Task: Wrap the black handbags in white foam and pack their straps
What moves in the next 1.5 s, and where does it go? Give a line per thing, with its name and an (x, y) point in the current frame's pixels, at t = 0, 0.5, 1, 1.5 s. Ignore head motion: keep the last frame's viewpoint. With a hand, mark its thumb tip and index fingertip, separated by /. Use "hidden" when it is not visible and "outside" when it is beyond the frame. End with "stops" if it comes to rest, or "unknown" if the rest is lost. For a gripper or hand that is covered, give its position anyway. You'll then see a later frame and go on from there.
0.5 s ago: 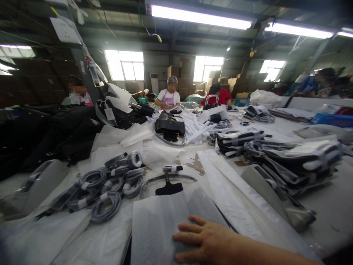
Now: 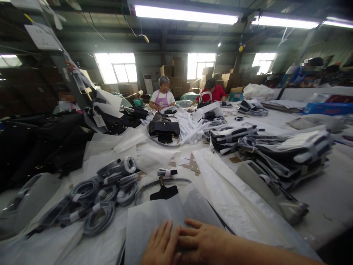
white foam sheet: (168, 227) (173, 232) stops
left hand: (177, 251)/(178, 232) (172, 253)/(171, 242) (173, 255)/(172, 245) (174, 254)/(172, 246)
right hand: outside (187, 245)/(176, 240) (185, 250)/(176, 252) (184, 249)/(176, 251)

